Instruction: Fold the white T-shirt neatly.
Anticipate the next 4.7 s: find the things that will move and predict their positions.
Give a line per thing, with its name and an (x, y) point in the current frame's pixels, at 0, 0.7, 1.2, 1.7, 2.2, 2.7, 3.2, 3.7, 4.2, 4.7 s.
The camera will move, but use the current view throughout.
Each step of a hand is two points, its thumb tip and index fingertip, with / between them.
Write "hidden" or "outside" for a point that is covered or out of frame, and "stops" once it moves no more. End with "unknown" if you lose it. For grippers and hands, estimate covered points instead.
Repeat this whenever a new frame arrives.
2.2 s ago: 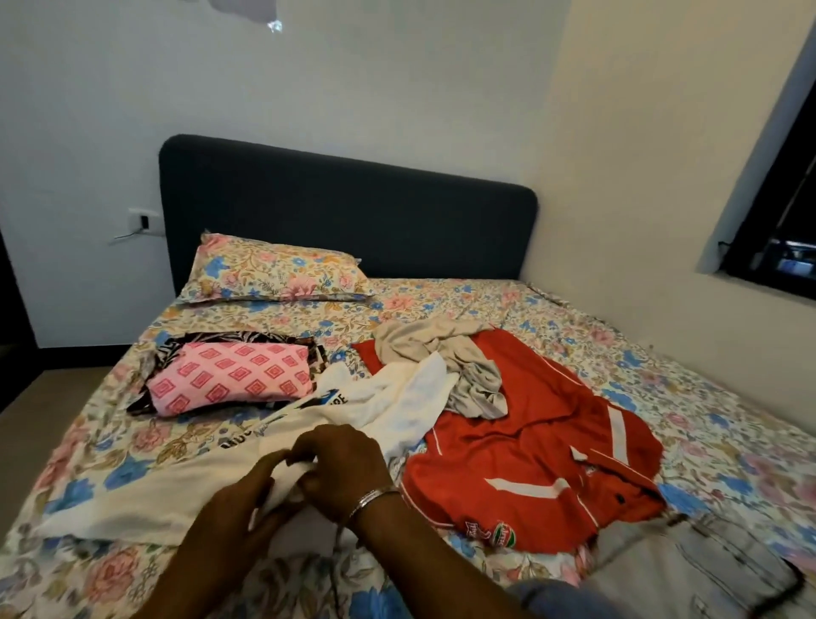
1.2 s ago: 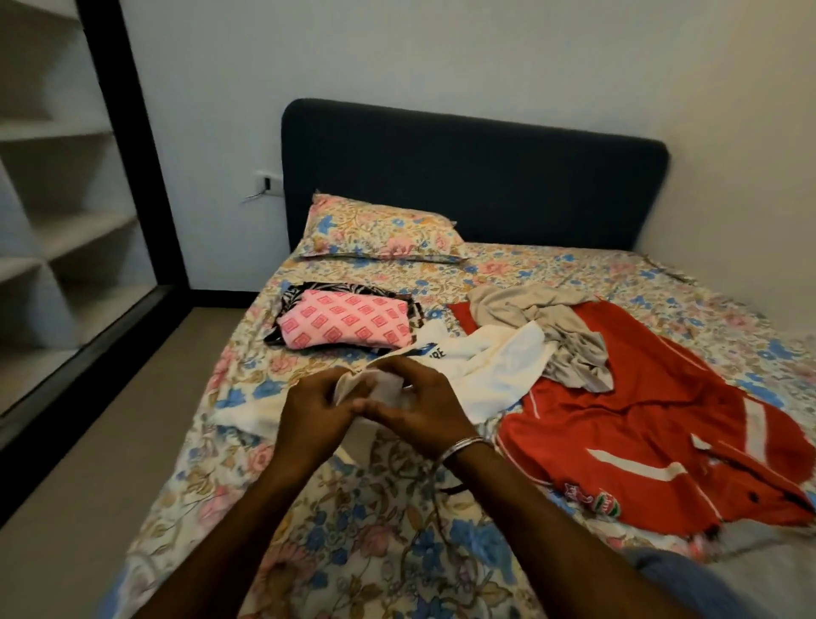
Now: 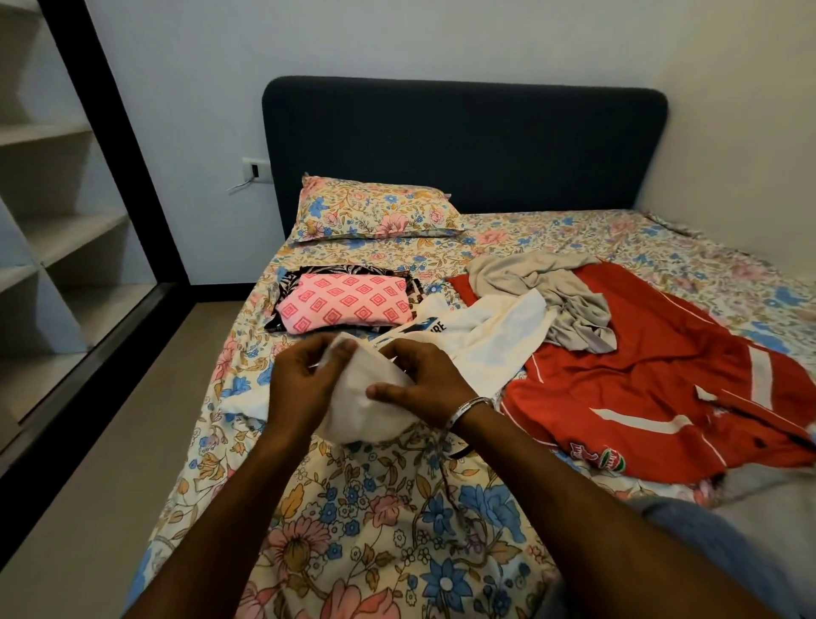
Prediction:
white T-shirt: (414, 347) (379, 365) (373, 367) (396, 354) (399, 455) (415, 520) (398, 519) (392, 523) (394, 512) (363, 449)
left hand: (352, 341)/(352, 339) (352, 357)/(336, 309) (306, 349)/(310, 335) (313, 368)/(317, 350) (180, 375)/(218, 373) (386, 331)/(407, 340) (371, 397)/(377, 373) (383, 401)/(399, 356) (381, 348)/(374, 337) (359, 243)/(344, 241)
right hand: (368, 387)/(376, 367) (394, 357)/(387, 341) (445, 343)/(429, 333) (458, 286)/(470, 310) (488, 287)/(487, 325) (399, 351)/(396, 331) (392, 364)/(380, 365) (388, 385)/(398, 351) (383, 341)/(377, 346) (356, 334)/(371, 300)

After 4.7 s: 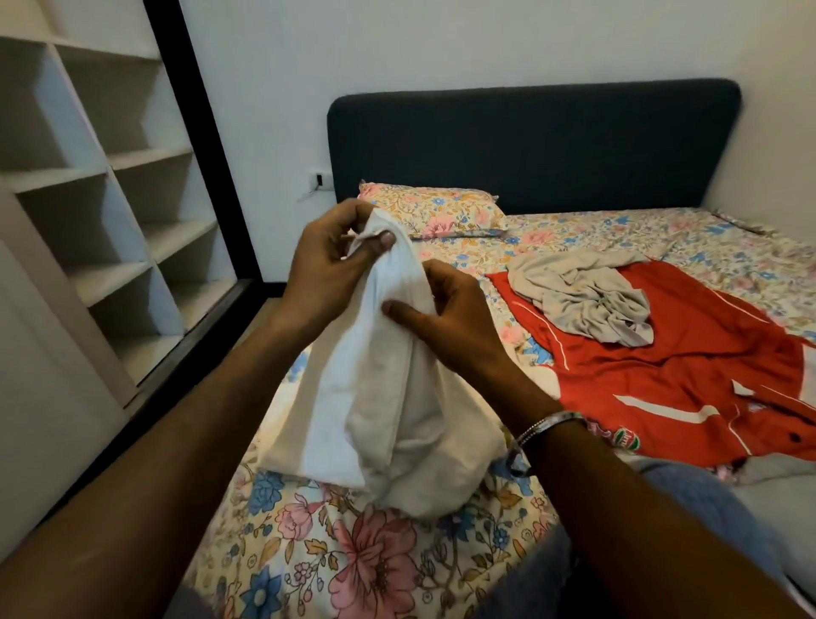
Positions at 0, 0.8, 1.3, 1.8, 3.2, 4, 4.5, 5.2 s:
white T-shirt: (389, 389) (385, 306) (427, 266) (444, 358) (674, 196) (668, 165) (646, 183) (668, 180)
left hand: (389, 232)/(379, 231) (278, 130)/(272, 132) (326, 92)/(316, 93) (481, 205)/(448, 182) (644, 31)/outside (554, 145)/(579, 157) (556, 165)/(563, 178) (557, 306)/(588, 273)
right hand: (386, 301)/(400, 278) (557, 202)/(539, 200) (641, 170)/(599, 169) (442, 225)/(449, 219) outside outside outside outside

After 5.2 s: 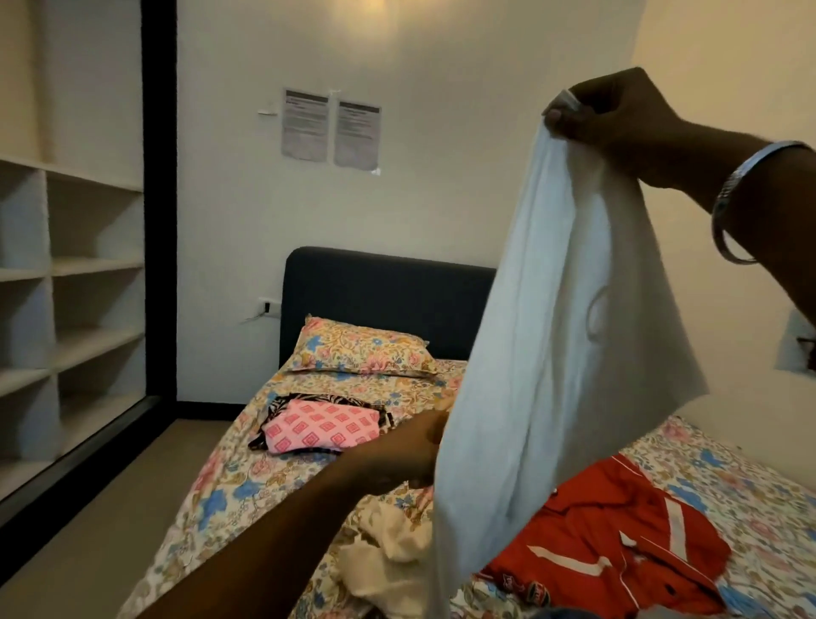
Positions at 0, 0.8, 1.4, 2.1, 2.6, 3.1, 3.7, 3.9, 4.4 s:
white T-shirt: (535, 376) (540, 406) (549, 369) (559, 397) (532, 404) (502, 472) (511, 432) (473, 426) (502, 423)
left hand: (471, 458)/(492, 433) (548, 598)/(550, 557) (506, 519)/(516, 506) (472, 470)/(495, 477) (452, 419)/(460, 398) (475, 359)/(464, 336) (472, 372)/(476, 359) (423, 349)/(421, 351) (421, 496)/(409, 503)
right hand: (549, 116)/(548, 115) (560, 142)/(559, 143) (542, 148)/(543, 155) (573, 141)/(562, 155) (525, 184)/(527, 197) (460, 294)/(465, 303) (493, 216)/(489, 223) (488, 198)/(502, 214) (514, 157)/(528, 166)

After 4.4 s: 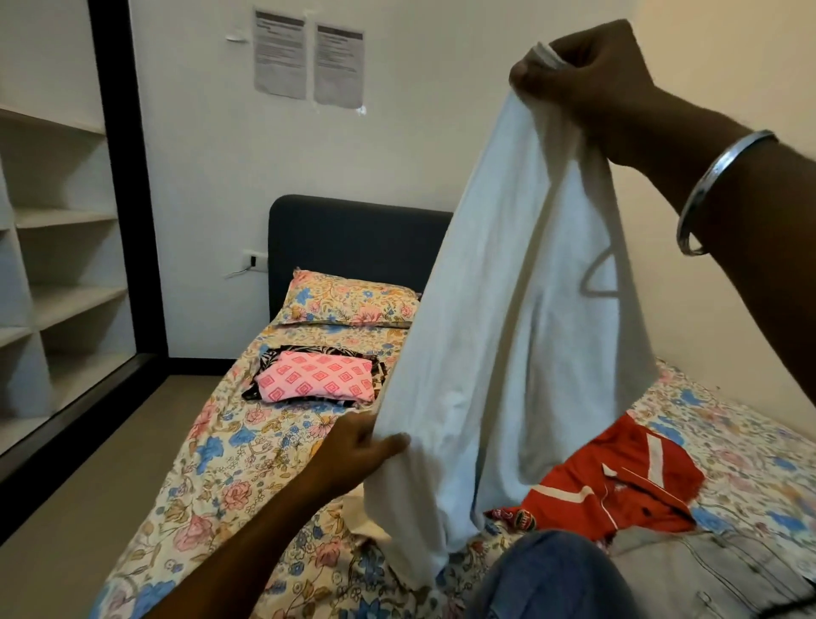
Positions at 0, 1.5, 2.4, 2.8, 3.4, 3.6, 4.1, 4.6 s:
white T-shirt: (497, 357) (362, 378) (357, 479) (359, 474) (327, 476) (327, 476) (332, 476) (337, 472)
left hand: (416, 434)/(403, 442) (207, 317)/(209, 315) (232, 587)/(212, 607) (328, 484)/(322, 460) (301, 488)/(275, 461) (290, 477)/(290, 464) (180, 512)/(144, 480) (97, 510)/(124, 467)
right hand: (515, 65)/(530, 80) (533, 296)/(527, 309) (552, 494)/(542, 495) (441, 435)/(445, 426) (411, 448)/(421, 426) (411, 449)/(422, 433) (196, 563)/(228, 512) (204, 573)/(227, 521)

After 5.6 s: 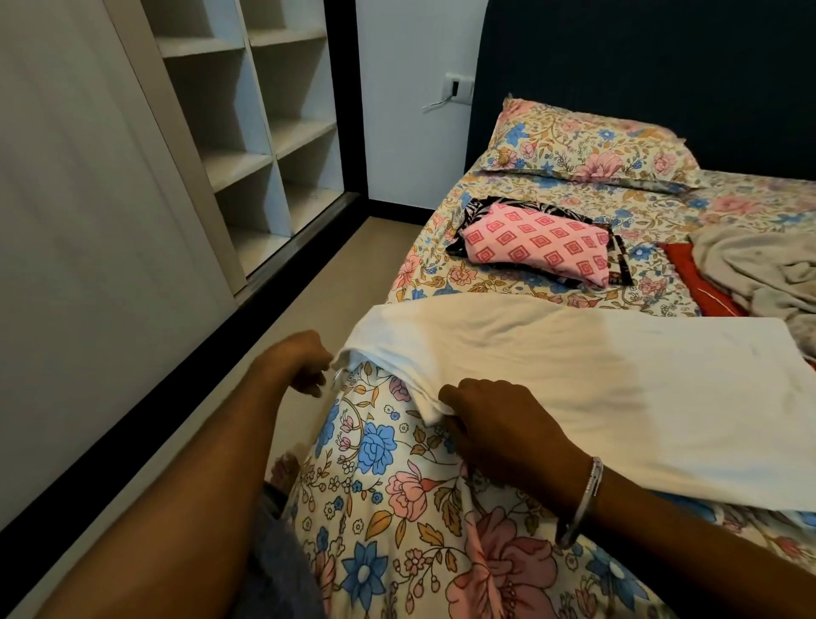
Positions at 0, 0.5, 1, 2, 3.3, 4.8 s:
white T-shirt: (587, 383) (583, 378) (560, 373) (638, 397) (632, 394) (645, 407)
left hand: (332, 361)/(323, 378) (361, 297)/(353, 295) (290, 282)/(271, 285) (459, 292)/(461, 285) (520, 389)/(506, 337) (646, 297)/(646, 288)
right hand: (440, 409)/(444, 402) (441, 428)/(441, 407) (439, 436)/(440, 409) (549, 344)/(548, 346) (588, 326)/(570, 316) (613, 346)/(609, 319)

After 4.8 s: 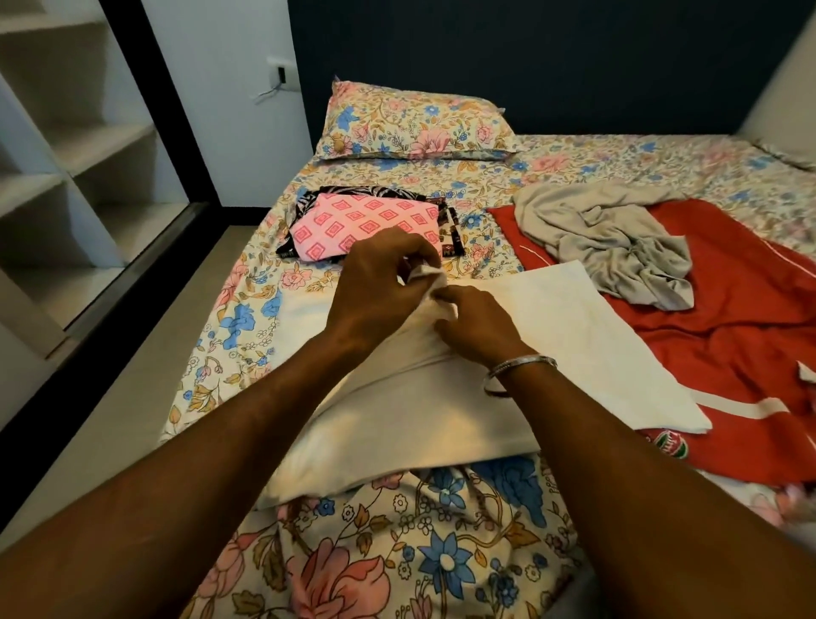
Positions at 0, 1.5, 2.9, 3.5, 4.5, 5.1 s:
white T-shirt: (465, 376) (458, 378) (502, 357) (537, 369) (548, 337) (523, 352)
left hand: (436, 269)/(434, 261) (331, 328)/(319, 289) (360, 242)/(353, 246) (583, 252)/(573, 261) (566, 426)/(562, 385) (494, 382)/(475, 372)
right hand: (438, 320)/(433, 294) (384, 303)/(390, 275) (413, 368)/(430, 379) (627, 353)/(637, 366) (680, 360)/(678, 362) (613, 371)/(619, 388)

